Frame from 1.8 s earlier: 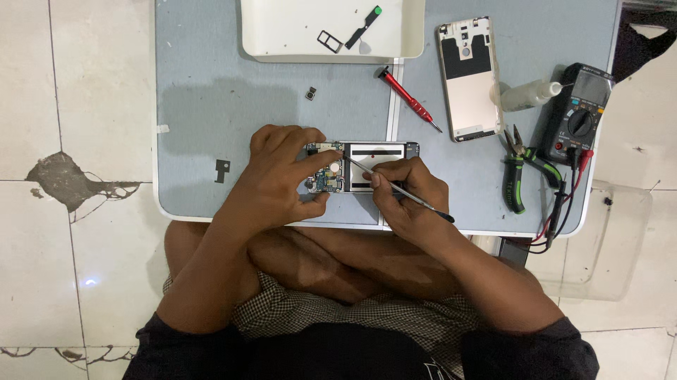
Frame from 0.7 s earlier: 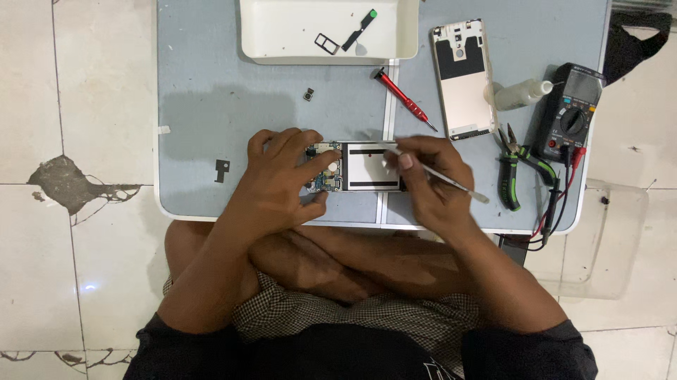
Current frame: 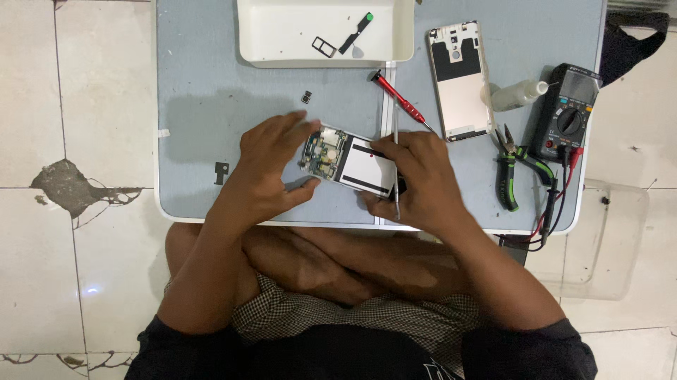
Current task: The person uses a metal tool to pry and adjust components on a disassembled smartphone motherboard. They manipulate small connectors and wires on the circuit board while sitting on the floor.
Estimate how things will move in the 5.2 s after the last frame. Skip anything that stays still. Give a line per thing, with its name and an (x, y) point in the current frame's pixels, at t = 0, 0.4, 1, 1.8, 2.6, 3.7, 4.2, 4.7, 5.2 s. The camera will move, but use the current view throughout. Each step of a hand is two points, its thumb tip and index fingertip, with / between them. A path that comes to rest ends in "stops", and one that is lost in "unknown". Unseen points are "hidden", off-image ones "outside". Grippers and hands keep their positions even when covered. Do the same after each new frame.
opened smartphone with exposed motherboard: (351, 161) (353, 153) (338, 182) stops
metal pry tool: (397, 161) (410, 163) (438, 166) (414, 182) stops
left hand: (316, 181)/(317, 122) (314, 167)/(331, 166) (317, 161)/(327, 171) (309, 160)/(303, 133) (317, 168)/(314, 143) (319, 168)/(306, 141) (318, 168)/(311, 133) (336, 164)/(315, 131) (340, 164)/(316, 129)
right hand: (360, 193)/(370, 147) (355, 189)/(385, 143) (428, 176)/(408, 166) (415, 158)/(403, 153) (363, 154)/(359, 148) (348, 139)/(323, 124) (346, 141)/(321, 125) (348, 137)/(328, 124) (347, 133)/(329, 126)

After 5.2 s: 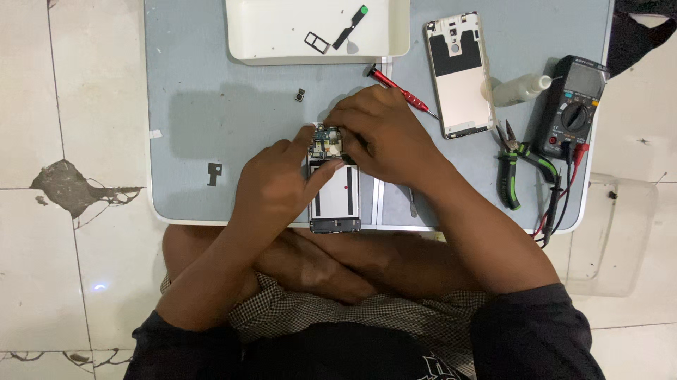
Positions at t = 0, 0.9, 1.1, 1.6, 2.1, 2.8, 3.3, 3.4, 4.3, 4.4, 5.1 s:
opened smartphone with exposed motherboard: (333, 177) (335, 175) (336, 175) (334, 176) (333, 175) (330, 174) (334, 176) (333, 172) (320, 164) stops
left hand: (337, 163)/(312, 127) (341, 165)/(331, 156) (341, 165)/(324, 166) (339, 166)/(320, 169) (337, 162)/(327, 159) (332, 236)/(321, 190) (334, 236)/(317, 190) (334, 231)/(318, 187) (322, 167)/(325, 142) (320, 168)/(323, 144) (322, 174)/(325, 153)
right hand: (344, 132)/(325, 124) (368, 150)/(360, 146) (366, 156)/(362, 152) (362, 157)/(361, 153) (358, 151)/(357, 149) (371, 139)/(351, 121) (369, 144)/(355, 124) (368, 144)/(353, 120) (357, 140)/(342, 110) (356, 141)/(342, 112) (353, 146)/(347, 123)

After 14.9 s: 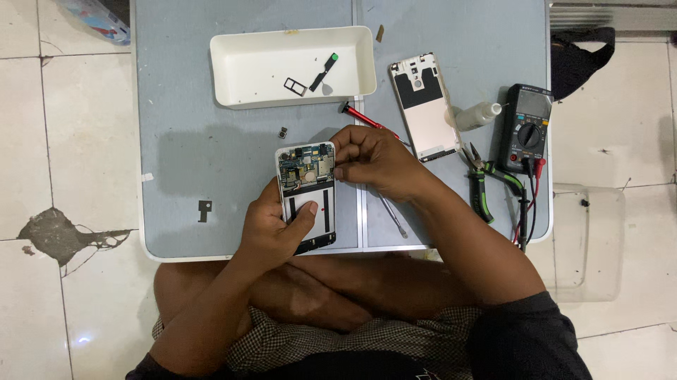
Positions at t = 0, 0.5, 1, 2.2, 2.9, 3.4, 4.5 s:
left hand: (307, 201)/(311, 183) (307, 201)/(311, 181) (304, 203)/(306, 180) (319, 183)/(294, 175) (324, 183)/(293, 181) (325, 179)/(291, 184) (328, 184)/(282, 172)

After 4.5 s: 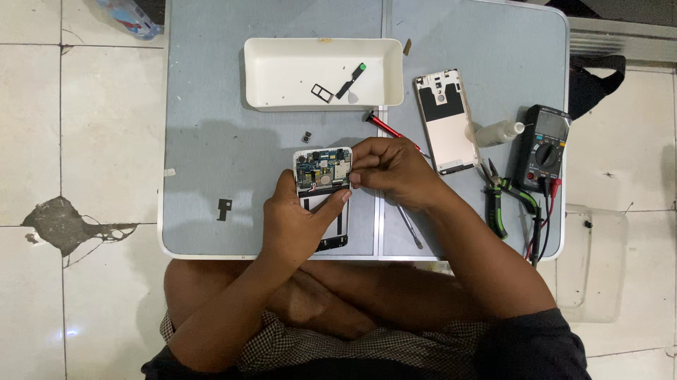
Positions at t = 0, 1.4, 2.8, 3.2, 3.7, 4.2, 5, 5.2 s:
left hand: (351, 190)/(304, 175) (321, 185)/(307, 175) (317, 183)/(287, 166) (316, 183)/(284, 167) (318, 182)/(287, 168) (321, 186)/(291, 171) (322, 185)/(292, 163) (324, 186)/(294, 166)
right hand: (349, 180)/(343, 163) (339, 174)/(339, 160) (338, 179)/(336, 170) (341, 179)/(336, 175) (339, 178)/(335, 176) (339, 184)/(340, 179) (338, 187)/(338, 173) (335, 189)/(335, 173)

